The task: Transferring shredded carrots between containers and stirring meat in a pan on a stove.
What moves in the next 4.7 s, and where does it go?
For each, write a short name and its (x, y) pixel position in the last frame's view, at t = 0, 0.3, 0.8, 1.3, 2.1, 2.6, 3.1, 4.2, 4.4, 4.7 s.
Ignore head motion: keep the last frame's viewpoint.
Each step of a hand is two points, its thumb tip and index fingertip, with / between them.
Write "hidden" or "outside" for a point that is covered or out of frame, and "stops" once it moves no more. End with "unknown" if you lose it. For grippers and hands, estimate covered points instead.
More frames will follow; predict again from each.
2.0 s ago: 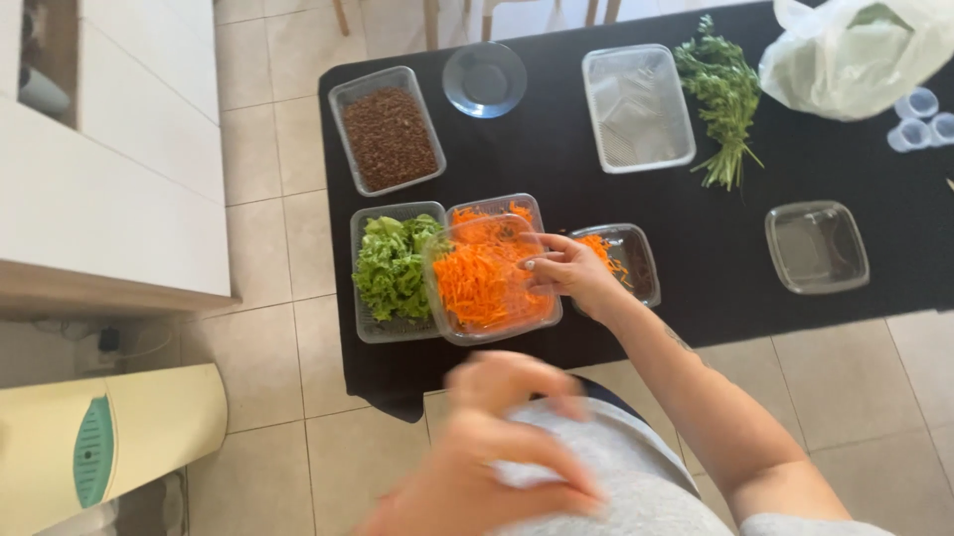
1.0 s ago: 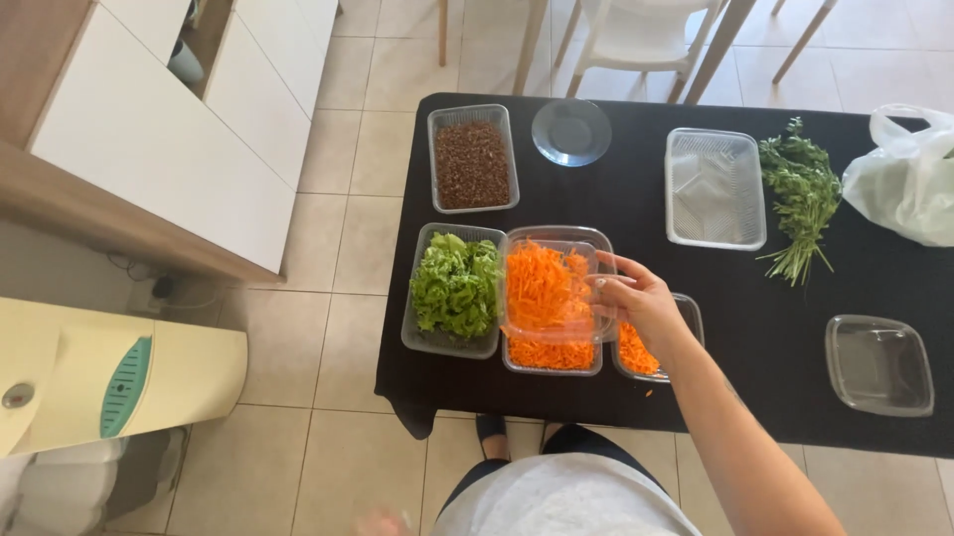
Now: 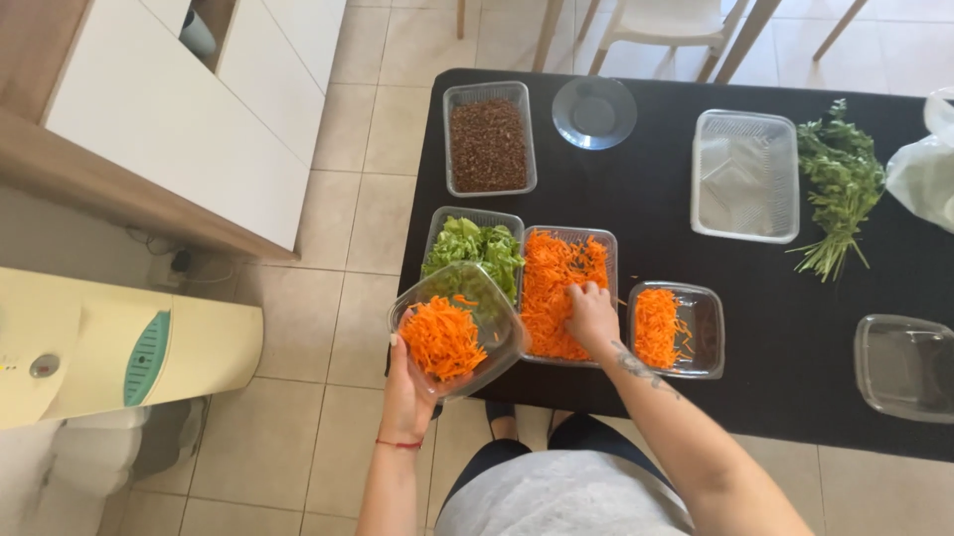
clear square plastic container with shredded carrots: (458, 331) (466, 314) (506, 266) (553, 260) (567, 286) (573, 288) (560, 282) (481, 260) (471, 278) (466, 280)
left hand: (391, 325)/(411, 305) (409, 312)/(417, 292) (457, 261)/(456, 248) (501, 254)/(504, 242) (513, 277)/(516, 258) (518, 277)/(525, 259) (506, 278)/(508, 262) (421, 264)/(452, 249) (412, 278)/(438, 261) (410, 289)/(430, 272)
right hand: (567, 324)/(570, 295) (571, 321)/(571, 293) (583, 282)/(598, 258) (534, 298)/(538, 263) (542, 310)/(555, 262) (545, 302)/(537, 276) (526, 274)/(555, 270) (551, 326)/(551, 274) (537, 335)/(540, 293) (549, 323)/(545, 303)

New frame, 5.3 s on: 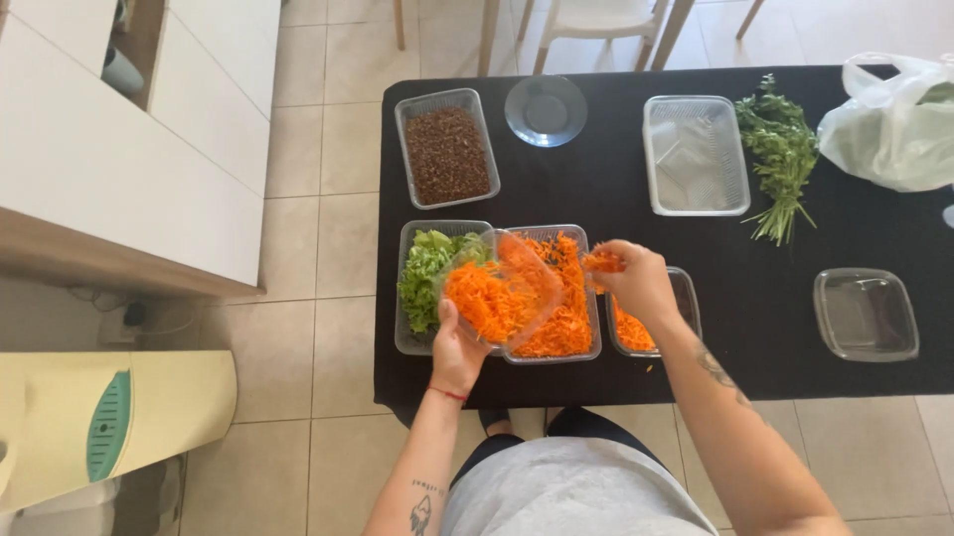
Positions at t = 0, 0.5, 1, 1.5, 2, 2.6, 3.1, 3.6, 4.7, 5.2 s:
clear square plastic container with shredded carrots: (499, 290) (545, 289) (540, 290) (537, 287) (533, 287) (546, 288) (480, 293) (483, 295) (534, 293) (540, 295)
left hand: (448, 289)/(457, 271) (495, 285)/(495, 265) (488, 284)/(488, 263) (480, 283)/(489, 261) (479, 295)/(476, 275) (492, 289)/(491, 270) (425, 300)/(427, 285) (430, 301)/(435, 286) (481, 285)/(481, 273) (485, 291)/(491, 274)
right hand: (590, 284)/(593, 256) (514, 302)/(507, 265) (531, 318)/(504, 288) (549, 332)/(515, 312) (499, 285)/(524, 278) (512, 270)/(516, 273) (567, 353)/(555, 319) (575, 331)/(562, 321) (537, 338)/(522, 330) (536, 336)/(520, 331)

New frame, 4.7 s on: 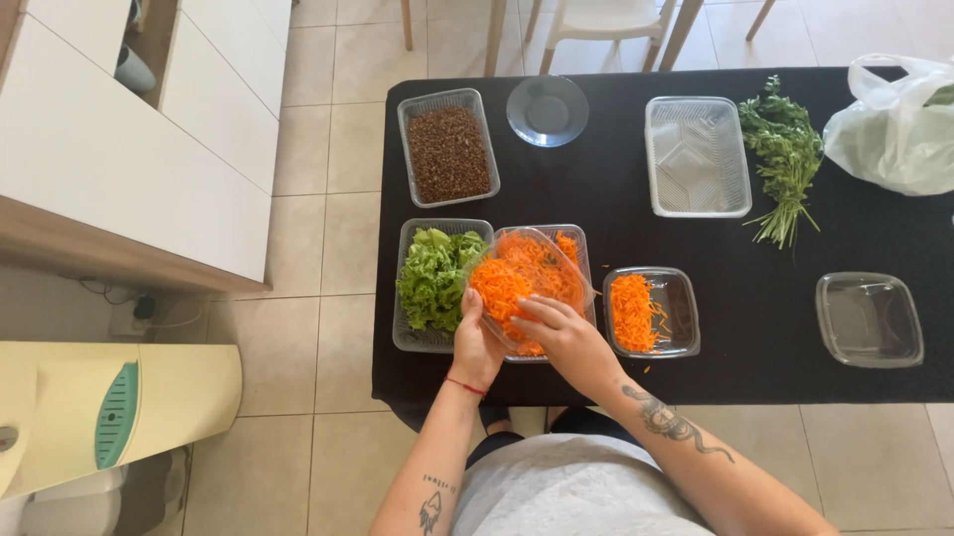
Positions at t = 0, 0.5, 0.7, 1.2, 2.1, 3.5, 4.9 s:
right hand: (529, 333)/(515, 325) (528, 331)/(513, 326) (527, 327)/(514, 315) (535, 328)/(515, 315) (483, 381)/(478, 296) (539, 335)/(508, 304) (530, 298)/(537, 310)

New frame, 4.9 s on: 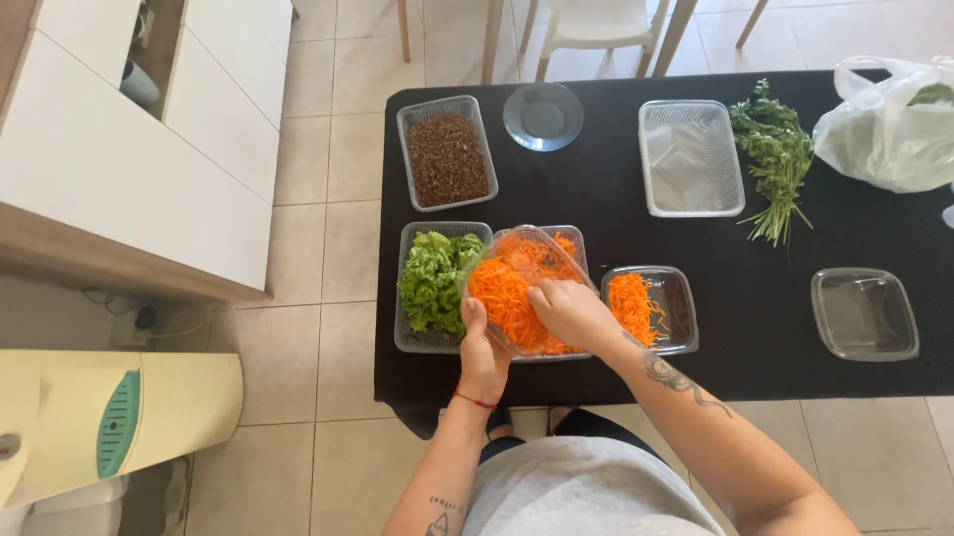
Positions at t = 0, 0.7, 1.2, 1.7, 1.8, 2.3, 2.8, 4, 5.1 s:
clear square plastic container with shredded carrots: (526, 290) (528, 286) (541, 293) (547, 298) (547, 298) (554, 299) (610, 293) (770, 305) (809, 366)
left hand: (471, 287)/(472, 274) (468, 281)/(471, 266) (484, 286)/(486, 269) (489, 284)/(495, 270) (490, 286)/(495, 272) (499, 292)/(512, 281) (570, 274)/(560, 263) (748, 282)/(711, 275) outside
right hand: (529, 292)/(536, 305) (526, 327)/(525, 293) (535, 259)/(522, 261) (530, 262)/(513, 260) (552, 259)/(530, 254) (511, 386)/(511, 323) (582, 386)/(590, 310) (816, 307)/(810, 298) (770, 359)/(751, 319)

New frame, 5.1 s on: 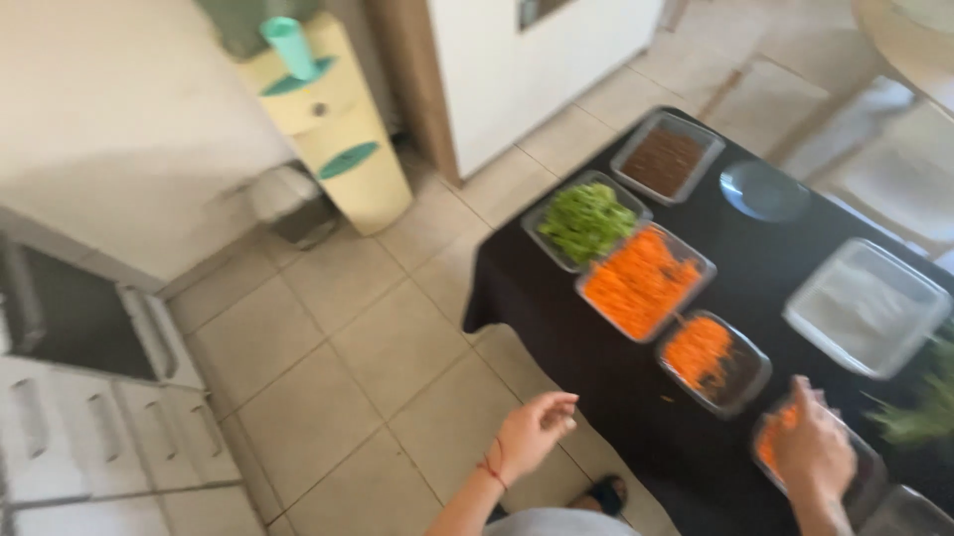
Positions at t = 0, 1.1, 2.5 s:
left hand: (572, 423)/(576, 401) (145, 499)/(156, 511) outside
right hand: (782, 418)/(796, 380) (90, 281)/(89, 277) outside

